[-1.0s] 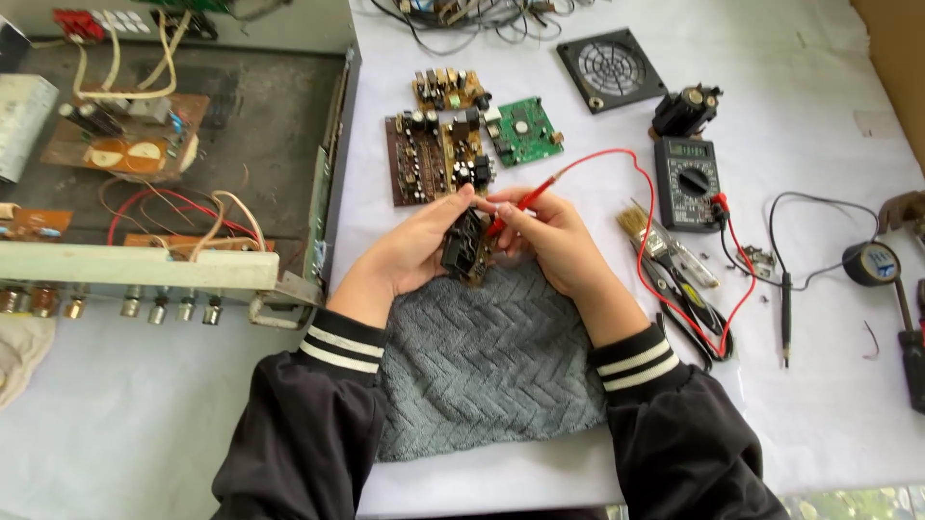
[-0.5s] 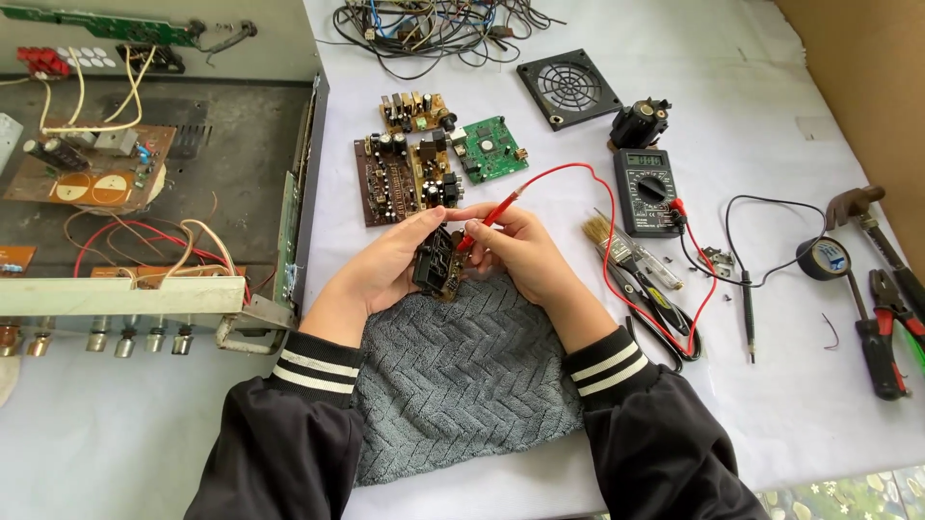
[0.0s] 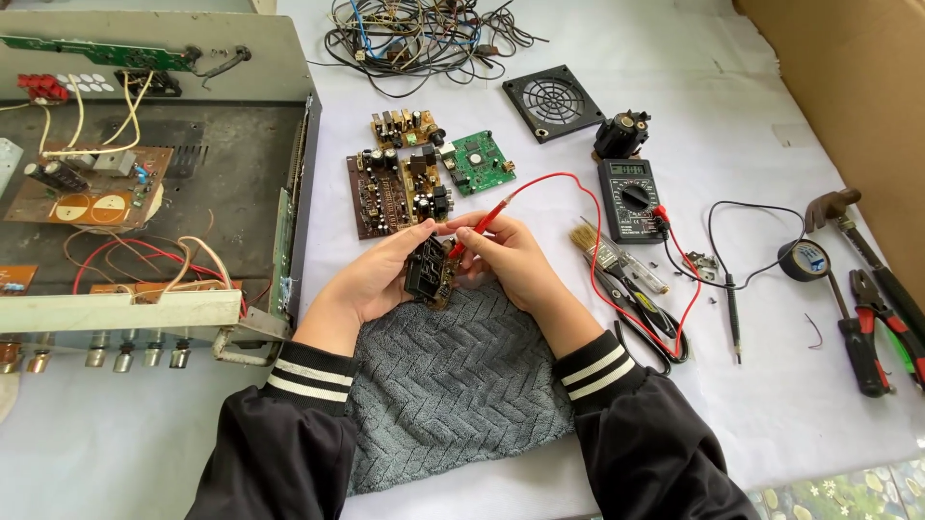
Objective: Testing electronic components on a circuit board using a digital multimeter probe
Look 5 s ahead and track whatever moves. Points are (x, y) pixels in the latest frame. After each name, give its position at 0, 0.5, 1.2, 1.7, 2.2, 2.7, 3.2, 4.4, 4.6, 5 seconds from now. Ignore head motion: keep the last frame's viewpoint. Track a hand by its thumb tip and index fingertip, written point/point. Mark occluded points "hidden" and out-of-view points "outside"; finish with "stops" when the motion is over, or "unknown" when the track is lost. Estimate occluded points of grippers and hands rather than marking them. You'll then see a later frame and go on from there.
brown circuit board with black heatsink: (431, 270) (430, 274) (431, 271) (428, 271) (428, 271) (429, 271) (420, 244) stops
left hand: (438, 218)/(457, 231) (434, 213)/(460, 229) (438, 213)/(462, 231) (432, 217)/(455, 231) (431, 217)/(455, 233) (436, 218)/(455, 231) (404, 197)/(433, 206) (392, 203)/(428, 205) (389, 199)/(426, 206) (386, 195)/(419, 216)
right hand: (455, 232)/(446, 225) (448, 251)/(458, 235) (442, 252)/(448, 240) (440, 248)/(444, 240) (437, 248)/(441, 242) (438, 249)/(442, 243) (463, 225)/(463, 222) (449, 238)/(447, 226) (452, 230)/(452, 214) (445, 244)/(443, 226)

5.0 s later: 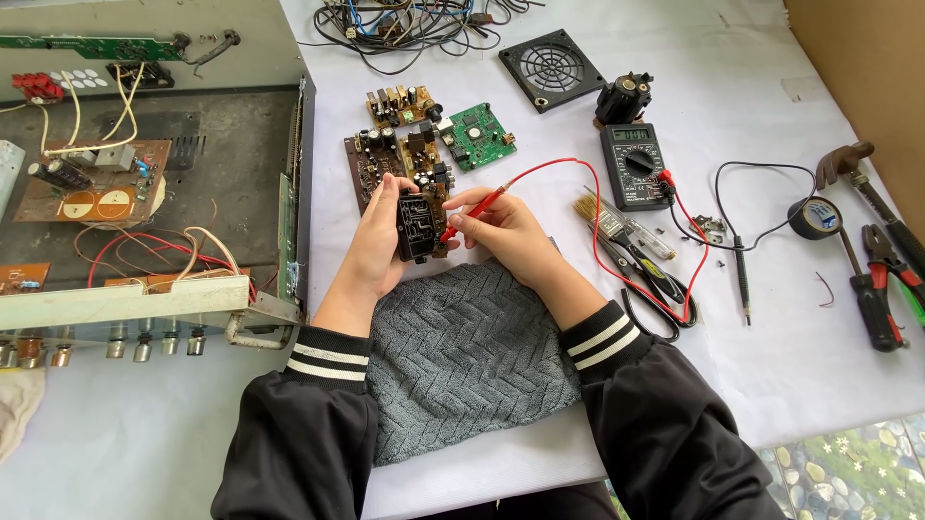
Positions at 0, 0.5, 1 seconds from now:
right hand: (449, 220)/(446, 202) (448, 222)/(446, 211) (481, 195)/(464, 188)

